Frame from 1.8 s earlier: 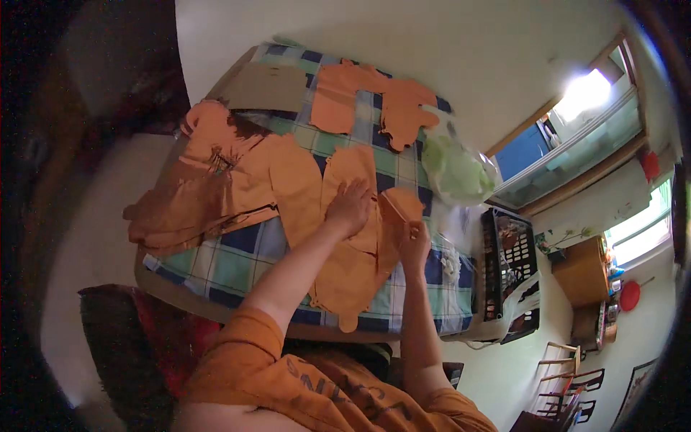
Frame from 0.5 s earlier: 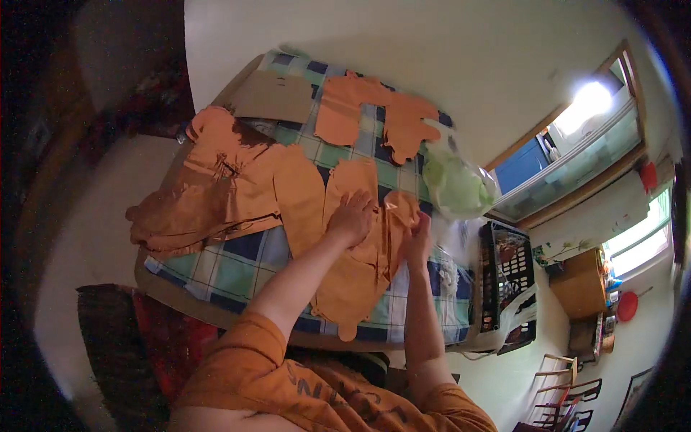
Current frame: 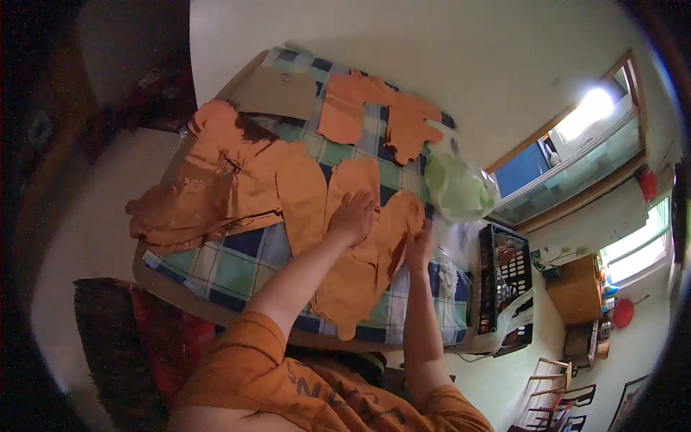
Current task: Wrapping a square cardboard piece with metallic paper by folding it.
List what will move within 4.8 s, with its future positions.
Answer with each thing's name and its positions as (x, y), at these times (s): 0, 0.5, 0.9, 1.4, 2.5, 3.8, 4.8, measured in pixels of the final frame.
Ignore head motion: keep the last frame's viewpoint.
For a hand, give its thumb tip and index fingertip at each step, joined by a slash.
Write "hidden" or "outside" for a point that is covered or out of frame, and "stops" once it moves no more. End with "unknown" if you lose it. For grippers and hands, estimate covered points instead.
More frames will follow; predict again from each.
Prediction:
copper metallic foil sheet: (350, 246) (349, 248) (338, 248) (344, 245) (340, 257) (345, 254) (337, 242)
left hand: (372, 217)/(372, 199) (375, 217)/(357, 190) (369, 207)/(365, 183) (358, 192)/(357, 183) (366, 239)/(369, 224) (368, 240)/(371, 223) (367, 206)/(377, 196)
right hand: (408, 231)/(422, 220) (410, 215)/(413, 204) (381, 230)/(379, 211) (377, 235)/(376, 215) (389, 269)/(377, 258) (379, 225)/(377, 210) (373, 225)/(371, 212)

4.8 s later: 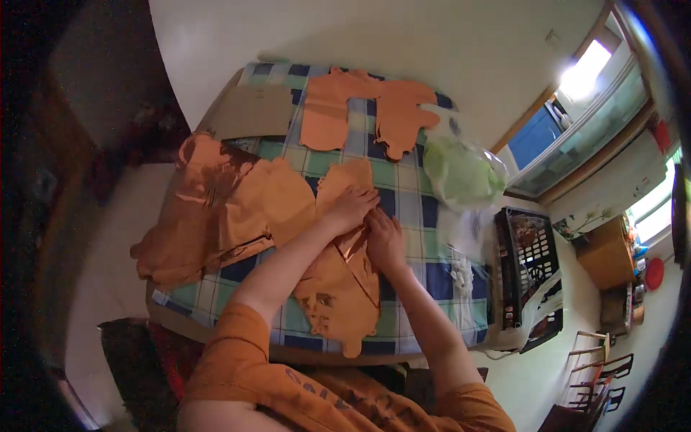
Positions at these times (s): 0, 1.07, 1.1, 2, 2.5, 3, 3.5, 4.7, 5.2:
left hand: (366, 211)/(375, 199) (361, 228)/(365, 206) (361, 228)/(364, 206) (363, 227)/(369, 204) (327, 202)/(314, 182) (330, 191)/(324, 183) (353, 201)/(346, 197) (353, 215)/(351, 196) (297, 234)/(292, 220)
right hand: (373, 230)/(369, 217) (374, 237)/(370, 220) (376, 243)/(371, 226) (372, 227)/(372, 203) (364, 221)/(367, 205) stops

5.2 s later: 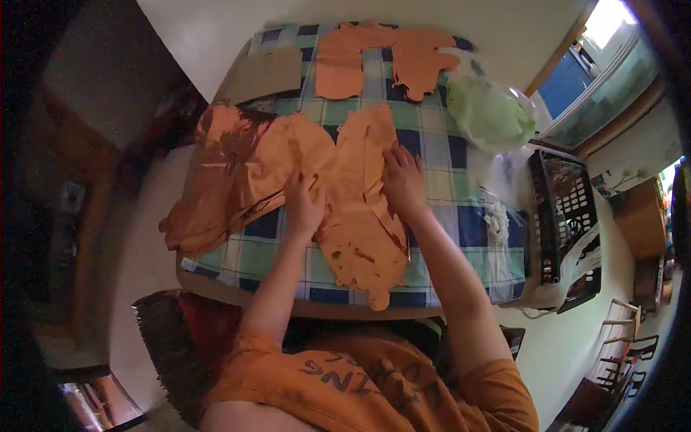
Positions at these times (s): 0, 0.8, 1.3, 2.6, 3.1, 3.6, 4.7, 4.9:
copper metallic foil sheet: (360, 205) (374, 205) stops
left hand: (322, 186)/(315, 172) (372, 192)/(368, 181) (362, 170)/(358, 160) (376, 194)/(373, 172) (378, 193)/(374, 170) (369, 184)/(361, 163) (364, 181)/(354, 160) (364, 182)/(354, 161)

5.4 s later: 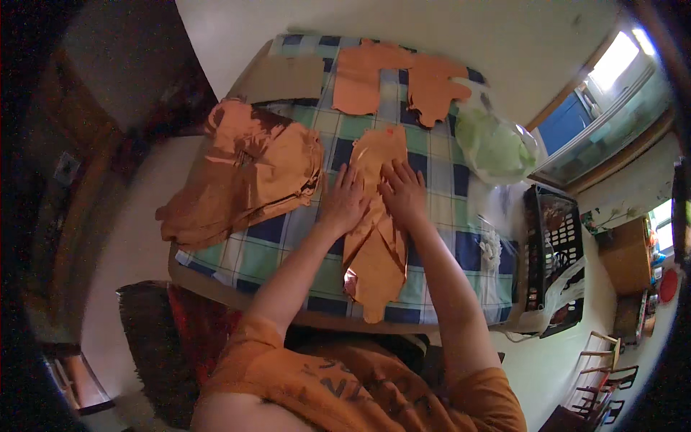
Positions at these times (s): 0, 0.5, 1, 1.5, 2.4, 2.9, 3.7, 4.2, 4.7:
left hand: (366, 197)/(358, 173) (356, 218)/(355, 190) (353, 257)/(362, 228) (347, 270)/(357, 243) (335, 265)/(338, 243) (365, 226)/(357, 201) (338, 276)/(342, 247) unknown

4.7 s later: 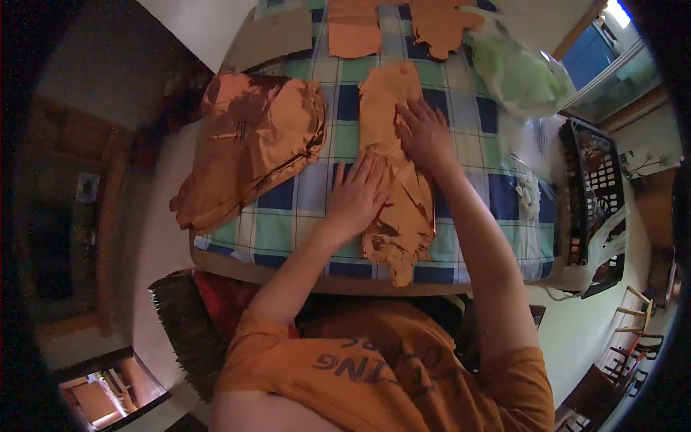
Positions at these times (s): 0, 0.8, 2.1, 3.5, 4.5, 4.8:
left hand: (385, 190)/(377, 161) (378, 139)/(374, 117) (364, 240)/(367, 206) (369, 129)/(368, 109) (354, 243)/(363, 213) (354, 249)/(364, 216)

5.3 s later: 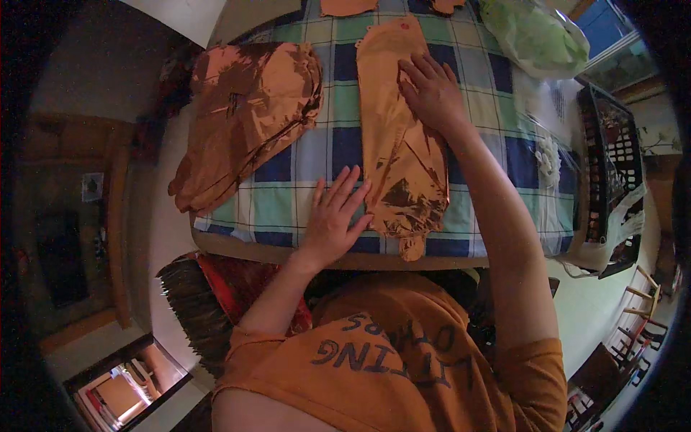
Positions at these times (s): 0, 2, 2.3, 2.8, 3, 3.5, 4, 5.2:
left hand: (367, 216)/(368, 182) (411, 125)/(400, 92) (414, 132)/(403, 99) (417, 128)/(405, 97) (414, 129)/(404, 96) (413, 127)/(404, 94) (409, 125)/(400, 89) (268, 25)/(268, 19)
right hand: (405, 83)/(404, 61) (413, 83)/(410, 64) (413, 50)/(413, 37) (453, 175)/(447, 181) (461, 219)/(458, 219) (443, 227)/(436, 206) (470, 162)/(463, 149) (465, 89)/(458, 82)

